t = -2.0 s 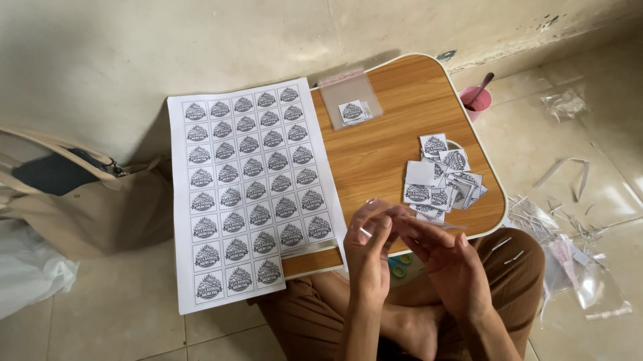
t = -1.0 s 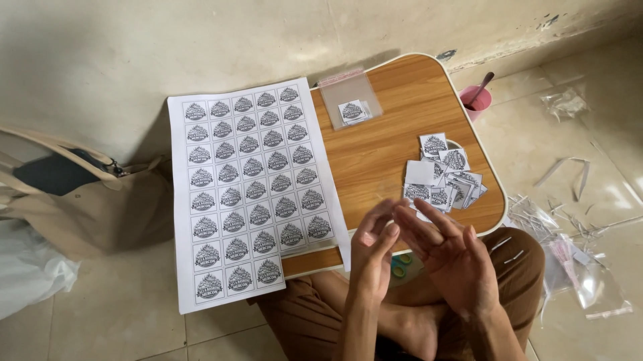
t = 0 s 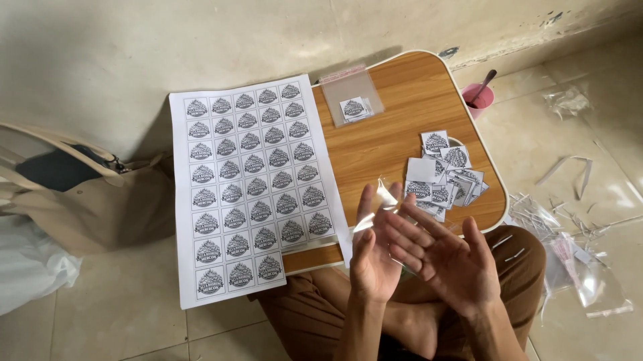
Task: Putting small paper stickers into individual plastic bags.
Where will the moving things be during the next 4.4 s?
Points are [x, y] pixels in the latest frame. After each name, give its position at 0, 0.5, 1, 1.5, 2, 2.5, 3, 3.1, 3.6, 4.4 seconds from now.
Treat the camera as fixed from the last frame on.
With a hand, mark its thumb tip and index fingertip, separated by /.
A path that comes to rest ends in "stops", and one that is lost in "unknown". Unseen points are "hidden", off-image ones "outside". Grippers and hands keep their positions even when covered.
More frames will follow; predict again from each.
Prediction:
clear plastic bag: [383, 221] [382, 223] [372, 230] [354, 232] [351, 232] [338, 231] [336, 228] [336, 226] [345, 214] [356, 221]
square paper logo sticker: [418, 190] [418, 190] [418, 190] [418, 190] [414, 184] [385, 188] [382, 190] [385, 187] [395, 212] [374, 226]
left hand: [372, 236]/[370, 185] [379, 242]/[373, 185] [370, 232]/[379, 199] [330, 223]/[335, 190] [330, 219]/[335, 188] [316, 223]/[319, 194] [317, 223]/[316, 199] [317, 223]/[314, 193] [328, 206]/[319, 179] [345, 214]/[341, 180]
right hand: [468, 220]/[406, 205] [458, 219]/[394, 210] [440, 231]/[389, 230] [433, 188]/[430, 181] [415, 191]/[418, 190] [402, 192]/[398, 187] [386, 185]/[398, 181] [390, 184]/[398, 181] [406, 214]/[405, 210] [393, 245]/[382, 221]

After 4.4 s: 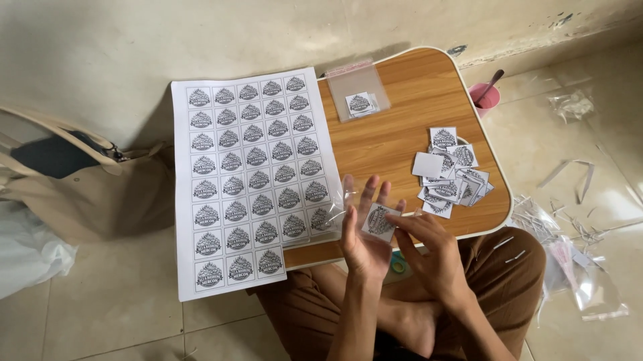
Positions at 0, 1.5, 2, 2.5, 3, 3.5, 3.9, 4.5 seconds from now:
clear plastic bag: [362, 216] [375, 220] [383, 220] [385, 218] [385, 217] [374, 221] [390, 217] [385, 209]
square paper logo sticker: [380, 222] [370, 212] [362, 211] [364, 209] [365, 209] [352, 209] [360, 208] [387, 230]
left hand: [352, 208]/[347, 174] [358, 215]/[360, 173] [369, 219]/[368, 174] [369, 221]/[376, 174] [373, 222]/[379, 177] [351, 213]/[361, 178] [353, 212]/[357, 176] [380, 223]/[352, 180]
right hand: [399, 240]/[389, 216] [438, 244]/[412, 210] [438, 247]/[402, 218] [440, 239]/[390, 224] [442, 233]/[391, 226] [440, 242]/[418, 234] [414, 242]/[405, 218] [429, 224]/[427, 219]

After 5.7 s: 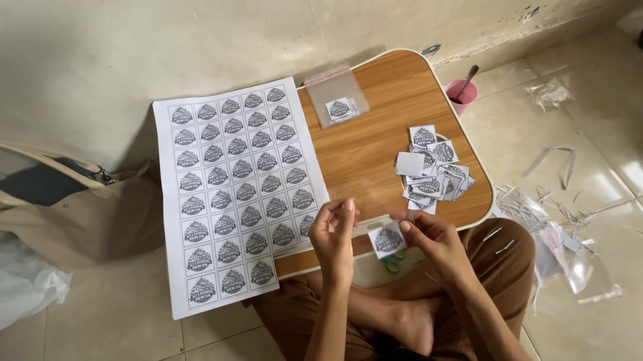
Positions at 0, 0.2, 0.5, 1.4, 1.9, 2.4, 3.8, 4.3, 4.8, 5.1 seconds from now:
clear plastic bag: [374, 216] [375, 199] [357, 120] [331, 95] stops
square paper logo sticker: [387, 239] [388, 218] [367, 140] [340, 104] stops
left hand: [352, 202]/[354, 201] [346, 194]/[340, 183] [308, 224]/[297, 209] [303, 228]/[293, 213] [321, 129]/[313, 116] [339, 115]/[315, 107] [342, 117]/[317, 112] [355, 121]/[345, 104] [351, 159]/[342, 138] [353, 207]/[352, 190]
right hand: [397, 224]/[394, 220] [400, 212]/[398, 211] [381, 134]/[377, 136] [354, 94]/[356, 100] [377, 98]/[374, 96] [375, 85]/[366, 86] [388, 76]/[371, 101] [458, 72]/[431, 84] [536, 238]/[560, 220] [516, 264]/[528, 255]

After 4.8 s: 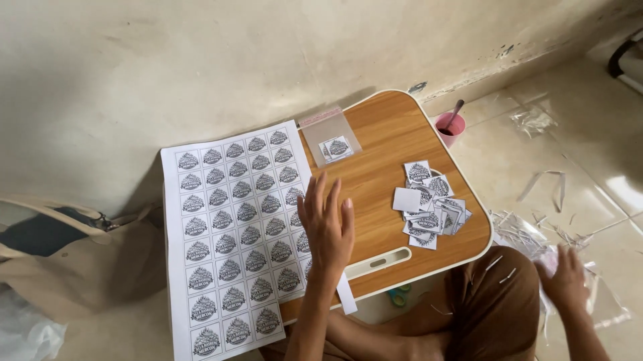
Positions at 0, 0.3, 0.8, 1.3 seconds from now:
clear plastic bag: hidden hidden [565, 250] [448, 225]
left hand: [349, 201]/[339, 181] [355, 249]/[353, 232] [362, 277]/[362, 257] [405, 266]/[394, 236]
right hand: [540, 266]/[562, 246] [524, 292]/[535, 282] [567, 260]/[571, 261] [468, 218]/[457, 211]

